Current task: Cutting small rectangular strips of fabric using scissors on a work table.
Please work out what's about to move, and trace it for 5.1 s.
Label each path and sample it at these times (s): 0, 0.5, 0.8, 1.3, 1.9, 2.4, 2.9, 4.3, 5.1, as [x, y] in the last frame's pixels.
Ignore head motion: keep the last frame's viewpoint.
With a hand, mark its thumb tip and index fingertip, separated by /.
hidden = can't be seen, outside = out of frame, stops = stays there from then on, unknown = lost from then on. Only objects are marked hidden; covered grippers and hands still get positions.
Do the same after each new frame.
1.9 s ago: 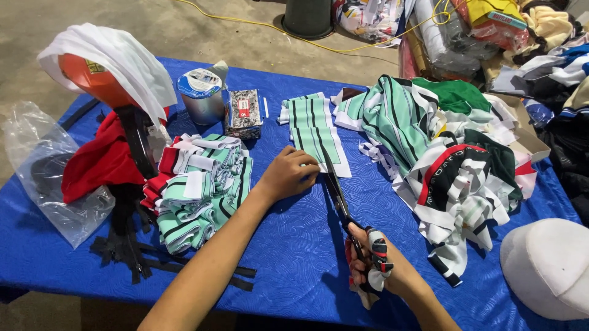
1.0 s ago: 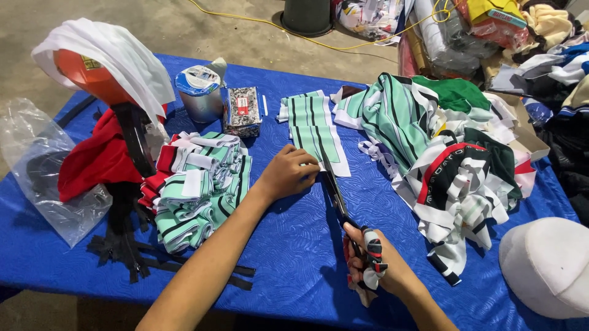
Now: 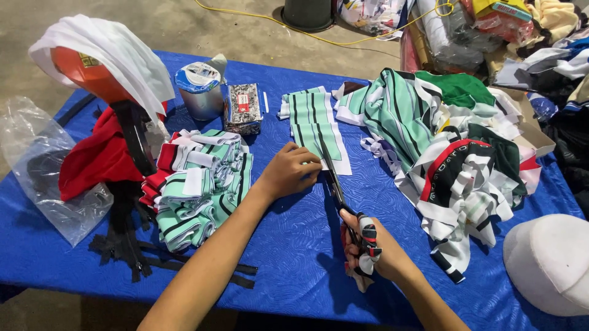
black scissors with cloth-wrapped handles: [341, 205] [340, 206] [341, 200] [338, 197] [339, 196] [336, 190] [339, 191] [344, 197] [342, 199]
left hand: [319, 169]/[320, 171] [318, 169]/[320, 171] [318, 171]/[320, 172] [319, 171]/[322, 172] [319, 173]/[321, 174] [317, 174]/[319, 173] [314, 165]/[298, 146] [313, 167]/[315, 152] [316, 168]/[311, 150]
right hand: [339, 210]/[351, 244] [335, 213]/[351, 244] [339, 205]/[350, 238] [335, 205]/[351, 235] [338, 202]/[351, 234] [333, 211]/[331, 231] [338, 197]/[341, 229] [351, 213]/[341, 225] [347, 208]/[341, 236]

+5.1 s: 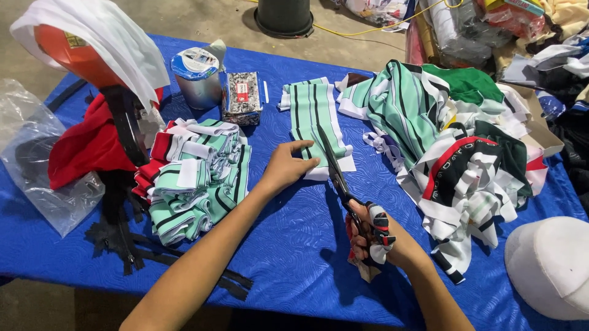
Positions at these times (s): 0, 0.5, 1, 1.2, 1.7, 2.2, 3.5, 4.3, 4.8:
black scissors with cloth-wrapped handles: [344, 195] [345, 195] [344, 195] [346, 192] [344, 191] [343, 191] [340, 181] stops
right hand: [350, 204]/[342, 232] [342, 213]/[341, 235] [341, 206]/[347, 241] [349, 201]/[352, 234] [346, 195]/[346, 227] [349, 196]/[344, 226] [344, 186]/[343, 218] [350, 186]/[344, 219] [349, 185]/[344, 217]

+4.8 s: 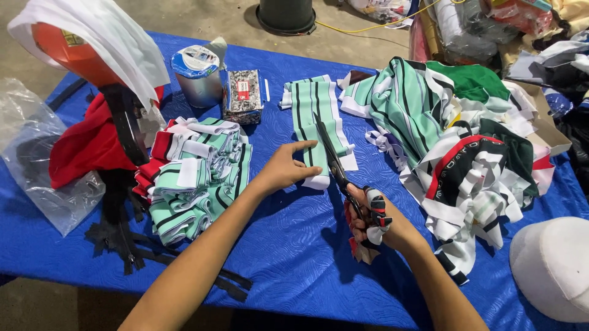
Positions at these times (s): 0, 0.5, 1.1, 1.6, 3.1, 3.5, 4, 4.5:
left hand: [323, 172]/[317, 143] [320, 174]/[322, 149] [312, 148]/[302, 139] [314, 153]/[308, 132] [316, 154]/[315, 142] [316, 156]/[316, 142] stops
right hand: [351, 185]/[345, 218] [354, 185]/[350, 218] [354, 191]/[350, 223] [353, 193]/[350, 224] [341, 201]/[340, 232] [339, 203]/[338, 232] [337, 202]/[337, 231] [333, 201]/[334, 230]

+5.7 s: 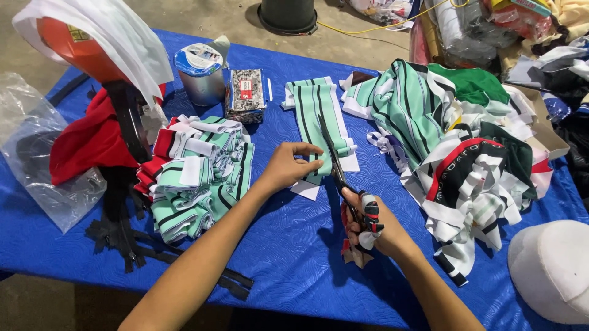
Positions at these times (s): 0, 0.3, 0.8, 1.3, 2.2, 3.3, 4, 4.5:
black scissors with cloth-wrapped handles: [341, 184] [341, 182] [341, 182] [343, 186] [347, 190] [353, 196] [349, 194] [347, 196]
left hand: [321, 163]/[323, 149] [322, 165]/[325, 152] [324, 163]/[322, 150] [318, 143]/[305, 136] [317, 151]/[322, 144] [391, 169]/[367, 167] [321, 151]/[312, 153] [326, 154]/[327, 150]
right hand: [333, 199]/[334, 227] [332, 198]/[334, 226] [330, 196]/[332, 224] [334, 199]/[336, 226] [343, 205]/[345, 230] [353, 198]/[351, 231] [358, 198]/[353, 235] [354, 200]/[354, 235]

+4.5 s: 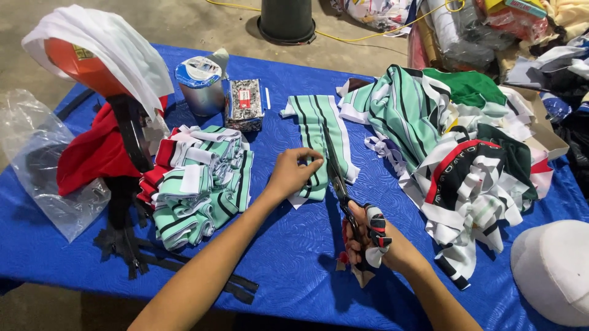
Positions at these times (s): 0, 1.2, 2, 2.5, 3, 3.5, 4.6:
left hand: [322, 159]/[324, 155] [316, 154]/[310, 132] [317, 172]/[322, 164] stops

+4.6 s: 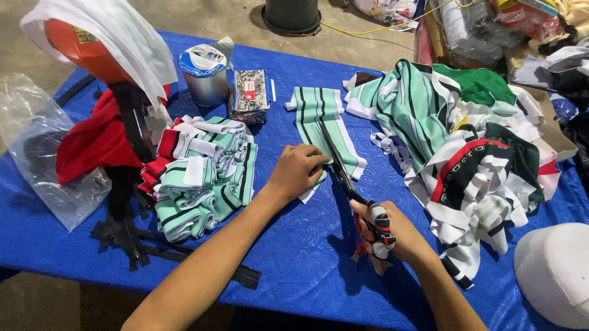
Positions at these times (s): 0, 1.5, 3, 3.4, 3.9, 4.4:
black scissors with cloth-wrapped handles: [352, 193] [350, 185] stops
left hand: [320, 167]/[328, 162] [322, 171]/[328, 167] [328, 178]/[329, 174] [323, 164]/[319, 139] [326, 155]/[309, 134] [322, 145]/[317, 136]
right hand: [349, 203]/[363, 236] [347, 194]/[365, 226] [348, 189]/[350, 222] [352, 190]/[353, 223] stops

